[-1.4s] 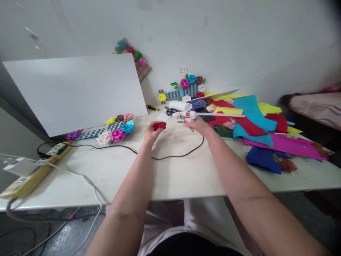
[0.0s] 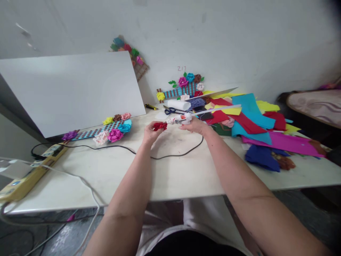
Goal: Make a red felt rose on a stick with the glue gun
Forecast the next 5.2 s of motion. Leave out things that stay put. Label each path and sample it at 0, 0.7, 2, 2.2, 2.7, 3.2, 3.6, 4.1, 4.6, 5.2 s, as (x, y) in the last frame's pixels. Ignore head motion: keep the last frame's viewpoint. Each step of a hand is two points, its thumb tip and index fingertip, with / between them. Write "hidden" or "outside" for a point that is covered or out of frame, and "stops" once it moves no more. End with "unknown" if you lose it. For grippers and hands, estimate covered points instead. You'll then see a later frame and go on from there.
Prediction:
red felt rose: (160, 126) (160, 126) (159, 125) (158, 125) (158, 125) (157, 125) (160, 126) (163, 128) (164, 130) (166, 131)
white hot glue gun: (181, 119) (181, 120) (185, 116) (187, 114) (185, 114) (178, 130) (177, 133) stops
right hand: (180, 128)/(181, 126) (179, 129)/(180, 126) (182, 126)/(183, 123) (182, 124)/(186, 122) (183, 122)/(184, 120) (180, 133)/(178, 128) (180, 128)/(176, 124) (174, 125)/(167, 121) (174, 126)/(168, 124) (175, 125)/(171, 121)

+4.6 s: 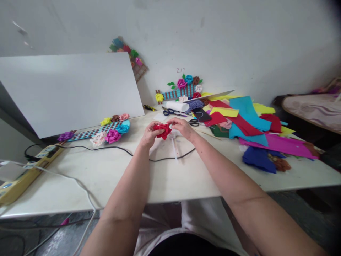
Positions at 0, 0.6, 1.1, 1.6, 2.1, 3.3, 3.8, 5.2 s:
red felt rose: (163, 131) (164, 132) (164, 132) (166, 133) (167, 127) (165, 123) (166, 127) (172, 132)
left hand: (164, 131)/(160, 125) (166, 133)/(163, 122) (165, 131)/(162, 122) (168, 134)/(164, 123) (164, 126)/(161, 119) (165, 127)/(161, 122) (165, 129)/(163, 125) (171, 136)/(166, 127)
right hand: (172, 127)/(167, 125) (173, 127)/(169, 122) (169, 125)/(166, 123) (170, 132)/(167, 123) (168, 130)/(168, 122) (168, 129)/(169, 120) (172, 121)/(172, 123) (170, 128)/(173, 129)

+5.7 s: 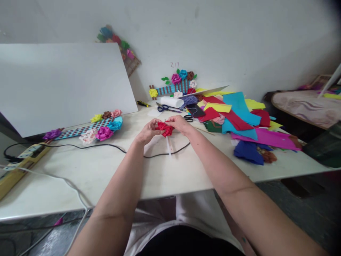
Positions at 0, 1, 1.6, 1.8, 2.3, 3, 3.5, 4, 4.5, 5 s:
thin wooden stick: (205, 131) hidden (185, 113) (175, 112) (173, 122) (172, 123) (171, 122) (171, 121) (166, 121) (164, 121)
left hand: (165, 133)/(161, 124) (163, 129)/(161, 121) (161, 129)/(159, 121) (161, 129)/(159, 121) (162, 130)/(160, 122) (162, 131)/(161, 123) (162, 130)/(161, 123) (159, 126)/(160, 123) (157, 121)/(158, 124) (156, 123)/(158, 123)
right hand: (163, 124)/(166, 125) (194, 126)/(194, 122) (189, 120)/(188, 122) (179, 116)/(178, 120) (171, 122)/(166, 118) (170, 123)/(164, 120) (170, 123)/(165, 119) (168, 122)/(163, 120) (164, 123)/(160, 120) (163, 124)/(159, 122)

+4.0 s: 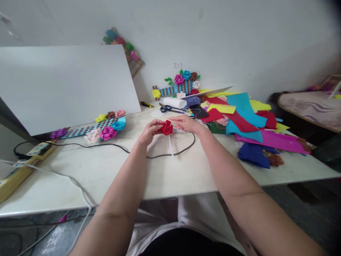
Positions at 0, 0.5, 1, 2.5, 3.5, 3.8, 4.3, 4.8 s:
red felt rose: (166, 128) (164, 128) (161, 129) (159, 132) (161, 132) stops
thin wooden stick: (174, 122) (169, 121) (167, 122) (165, 125) (161, 124) stops
left hand: (162, 126)/(163, 124) (160, 122)/(161, 125) (159, 124)/(161, 123) (159, 125)/(163, 126) (162, 125)/(162, 128) (164, 126)/(163, 130) stops
right hand: (171, 123)/(166, 120) (167, 123)/(163, 121) (166, 125)/(161, 122) (169, 128)/(160, 123) (167, 125)/(161, 121) (165, 124)/(166, 130) (165, 124)/(169, 131) (165, 125)/(170, 131)

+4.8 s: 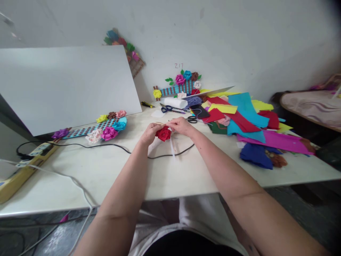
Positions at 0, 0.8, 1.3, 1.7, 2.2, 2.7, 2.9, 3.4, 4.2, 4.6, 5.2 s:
red felt rose: (164, 133) (164, 132) (164, 132) (164, 132) (164, 132) (164, 131) (164, 131) (163, 130) (164, 125) stops
thin wooden stick: (163, 124) (165, 124) (165, 123) (166, 124) (165, 124) (164, 123) (163, 123) (167, 124) (172, 122) stops
left hand: (166, 126)/(164, 132) (165, 125)/(163, 130) (164, 125)/(163, 129) (166, 122)/(163, 130) (166, 123)/(164, 130) (166, 125)/(164, 129) (165, 124)/(164, 128) (162, 125)/(162, 127) (166, 128)/(161, 122) stops
right hand: (166, 125)/(171, 131) (166, 125)/(164, 127) (166, 125)/(165, 126) (166, 125)/(165, 127) (167, 125)/(165, 128) (167, 126)/(163, 126) (166, 125)/(163, 126) (168, 125)/(163, 125) (169, 121)/(165, 122) stops

